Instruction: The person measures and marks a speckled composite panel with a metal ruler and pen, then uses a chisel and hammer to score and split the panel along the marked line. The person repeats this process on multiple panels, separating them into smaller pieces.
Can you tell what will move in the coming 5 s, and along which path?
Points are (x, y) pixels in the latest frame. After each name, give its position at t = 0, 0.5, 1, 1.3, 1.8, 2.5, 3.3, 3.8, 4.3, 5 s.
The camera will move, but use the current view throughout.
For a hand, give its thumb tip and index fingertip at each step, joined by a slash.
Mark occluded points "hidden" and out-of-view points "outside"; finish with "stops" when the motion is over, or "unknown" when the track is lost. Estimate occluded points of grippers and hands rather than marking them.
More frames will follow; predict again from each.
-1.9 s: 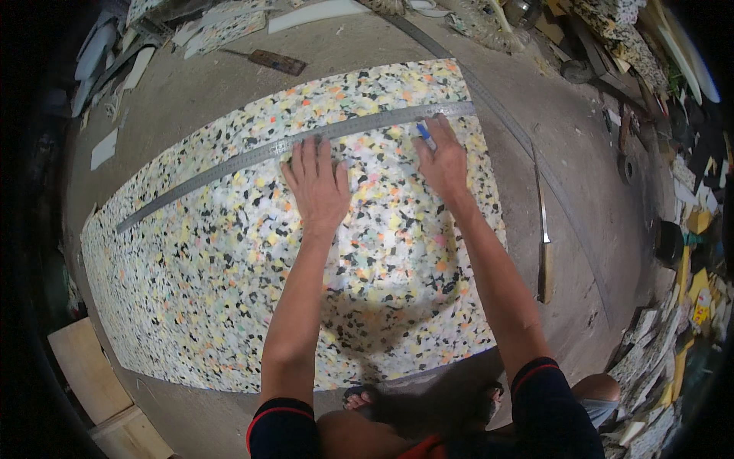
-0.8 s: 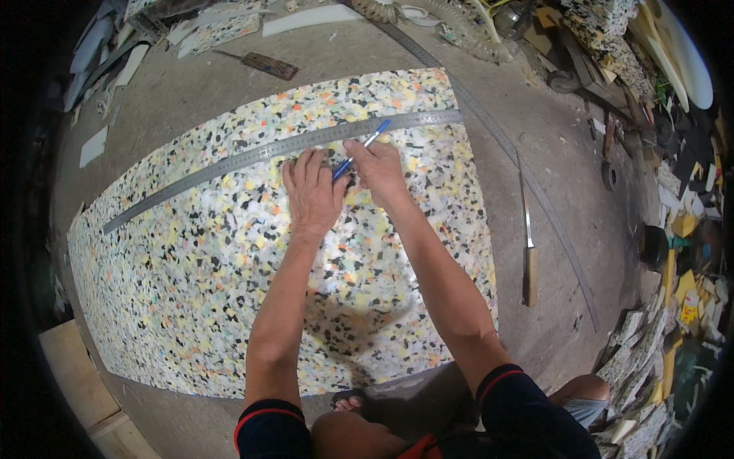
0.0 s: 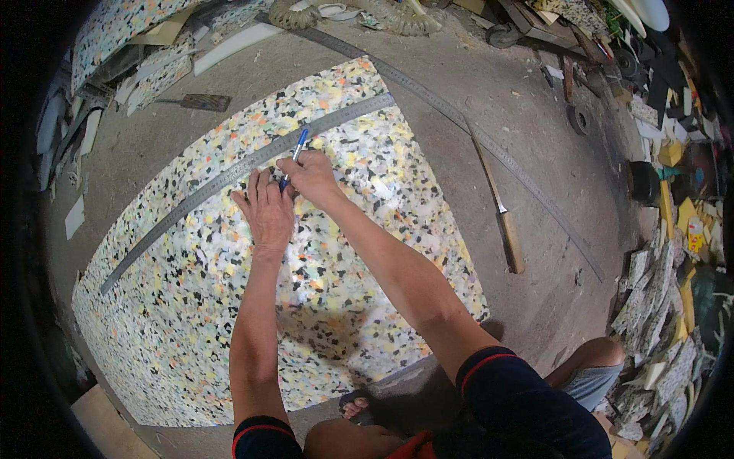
steel ruler: (245, 165) (239, 170) (241, 174) stops
blue and silver pen: (298, 147) (361, 81) (337, 90) (328, 95) (331, 93) (329, 96) (331, 95) (332, 89) (254, 133) (253, 133)
left hand: (280, 191)/(275, 187) (280, 185)/(271, 182) (282, 188)/(271, 185) (274, 190)/(266, 186) (280, 189)/(270, 189) (283, 188)/(272, 191) (285, 187)/(273, 189) (292, 185)/(279, 187) stops
right hand: (283, 158)/(285, 171) (341, 91)/(339, 96) (321, 101)/(323, 104) (312, 105)/(321, 111) (318, 102)/(319, 106) (317, 105)/(319, 110) (317, 103)/(318, 106) (317, 96)/(316, 98) (243, 145)/(245, 145) (243, 145)/(243, 146)

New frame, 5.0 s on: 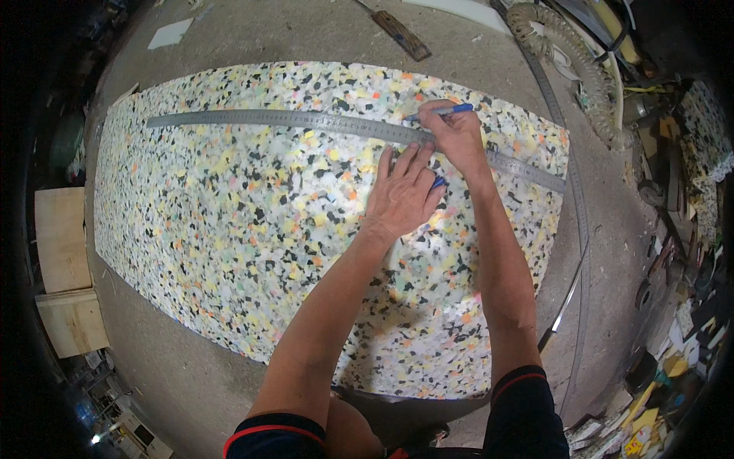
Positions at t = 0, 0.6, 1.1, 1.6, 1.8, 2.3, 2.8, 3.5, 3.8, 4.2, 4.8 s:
steel ruler: (378, 130) (378, 129) (379, 130) (377, 122) (364, 152) (322, 345) (339, 358) (344, 361) (335, 361) (329, 348) (333, 350)
blue and silver pen: (440, 111) (441, 111) (453, 108) (492, 157) (485, 194) (412, 370) (417, 369) (486, 377) (492, 385) (475, 377) (468, 370)
blue pen cap: (438, 182) (440, 182) (441, 181) (441, 170) (405, 170) (280, 305) (283, 316) (284, 324) (295, 331) stops
left hand: (439, 188)/(423, 180) (439, 188)/(423, 178) (441, 187)/(427, 175) (440, 175)/(429, 162) (400, 175)/(390, 159) (277, 307)/(276, 300) (296, 336)/(289, 323) (304, 335)/(285, 326) (318, 344)/(295, 332) (319, 345)/(295, 335) (318, 345)/(298, 339)
right hand: (422, 114)/(419, 112) (422, 115)/(420, 114) (437, 107)/(433, 104) (475, 160)/(492, 137) (460, 204)/(474, 181) (396, 369)/(410, 359) (402, 377)/(411, 369) (483, 372)/(498, 367) (486, 376)/(502, 369) (463, 379)/(462, 369) (450, 372)/(450, 366)

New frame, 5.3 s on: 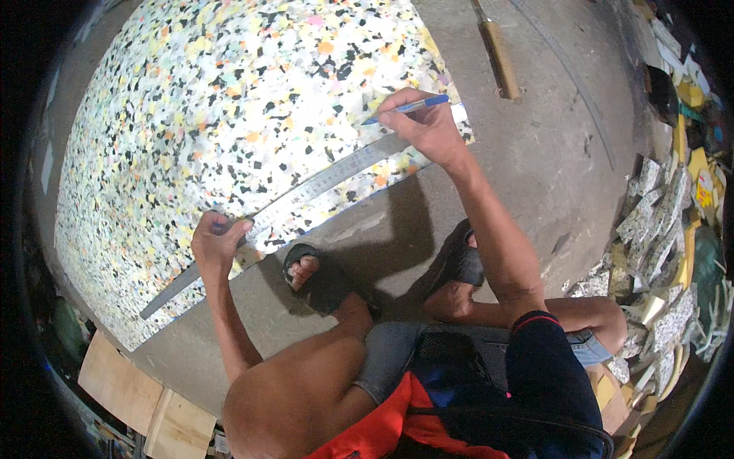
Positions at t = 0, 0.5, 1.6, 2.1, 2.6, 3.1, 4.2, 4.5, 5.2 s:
blue and silver pen: (406, 109) (432, 103) (398, 121) (396, 116) (397, 115) (403, 109) (300, 169) stops
blue pen cap: (218, 228) (216, 227) (221, 229) (220, 225) (219, 225) (224, 222) (231, 217) (232, 217) (228, 211)
left hand: (246, 220)/(225, 224) (247, 221)/(224, 227) (249, 222)/(226, 231) (249, 218)/(227, 228) (248, 217)/(227, 227) (253, 217)/(230, 225) (260, 215)/(237, 224) stops
right hand: (382, 117)/(381, 114) (409, 97)/(407, 94) (381, 137)/(375, 134) (379, 132)/(374, 128) (379, 130)/(374, 125) (380, 124)/(377, 118) (289, 185)/(287, 181) stops

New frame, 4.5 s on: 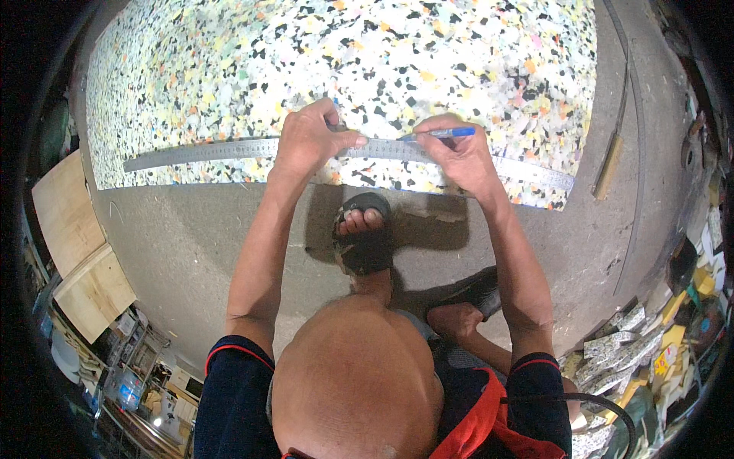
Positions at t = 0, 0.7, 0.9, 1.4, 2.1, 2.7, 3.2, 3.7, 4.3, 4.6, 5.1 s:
steel ruler: (358, 147) (359, 148) (359, 147) (365, 143) (485, 38) (486, 56) (483, 61) (520, 61) (513, 75) (514, 76) (504, 87)
blue and silver pen: (438, 134) (438, 135) (438, 135) (512, 194) (486, 213) (476, 231) (472, 235) (531, 150) (519, 165) (520, 168) (498, 180)
blue pen cap: (331, 124) (331, 115) (333, 112) (345, 56) outside outside outside (537, 94) (525, 126) (518, 135) (502, 159)
left hand: (360, 142)/(330, 134) (362, 144)/(329, 133) (360, 143)/(328, 132) (401, 111)/(358, 90) (387, 27)/(373, 30) outside outside (535, 78)/(543, 72) (512, 116)/(522, 109) (513, 119)/(522, 112) (514, 141)/(518, 137)
right hand: (420, 140)/(417, 135) (419, 139)/(417, 133) (418, 137)/(416, 130) (476, 206)/(495, 180) (475, 201)/(496, 189) (458, 224)/(484, 212) (455, 231)/(486, 213) (517, 154)/(528, 177) (508, 164)/(525, 182) (512, 169)/(527, 185) (499, 195)/(505, 201)

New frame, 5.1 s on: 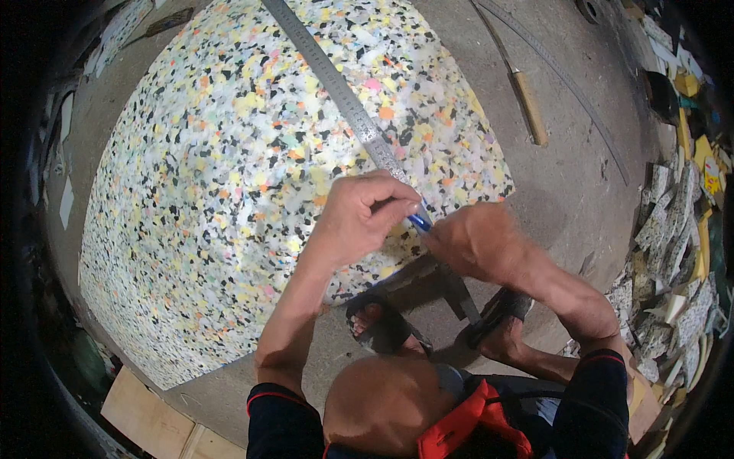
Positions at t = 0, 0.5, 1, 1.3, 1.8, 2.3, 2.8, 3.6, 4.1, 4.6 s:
steel ruler: (380, 151) (377, 143) (366, 124) (353, 109) (351, 111) (364, 126) (372, 142) (371, 140) (352, 107) (347, 94)
blue and silver pen: (431, 232) (418, 223) (447, 256) (451, 260) (446, 266) (448, 264) (440, 265) (442, 258) (435, 124) outside
blue pen cap: (417, 220) (404, 207) (431, 241) (436, 248) (432, 255) (433, 252) (422, 253) (426, 246) (424, 101) outside
left hand: (412, 205)/(413, 198) (389, 158)/(396, 189) (350, 89)/(330, 74) (321, 35)/(273, 13) (314, 37)/(273, 14) (318, 42)/(277, 10) (305, 69)/(262, 8) (311, 71)/(269, 13) (326, 85)/(278, 20) (330, 85)/(281, 21)
right hand: (439, 244)/(448, 242) (415, 236)/(438, 239) (440, 264)/(453, 260) (447, 271)/(458, 262) (444, 275)/(459, 274) (444, 275)/(455, 269) (441, 274)/(453, 272) (442, 268)/(456, 267) (416, 150)/(437, 143) outside

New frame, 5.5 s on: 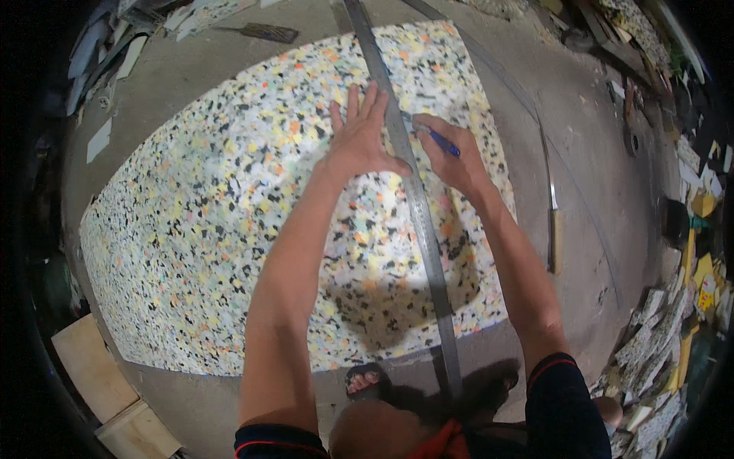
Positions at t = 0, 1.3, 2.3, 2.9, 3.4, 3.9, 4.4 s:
steel ruler: (417, 201) (418, 213) (416, 189) (409, 203) (421, 234) (379, 258) (341, 242)
blue and silver pen: (431, 134) (460, 246) (397, 19) (463, 305) (456, 338) (411, 346) (396, 369)
blue pen cap: (447, 146) (466, 230) (412, 15) (476, 323) (436, 355) (398, 362) (383, 385)
left hand: (402, 174)/(379, 90) (402, 168)/(384, 87) (406, 179)/(378, 95) (395, 172)/(378, 92) (373, 190)/(353, 141) (299, 216)/(281, 189) (307, 130)/(287, 101)
right hand: (422, 133)/(417, 118) (456, 256)/(460, 258) (388, 20)/(386, 20) (459, 301)/(457, 282) (433, 341)/(454, 327) (394, 347)/(407, 335) (380, 373)/(389, 360)

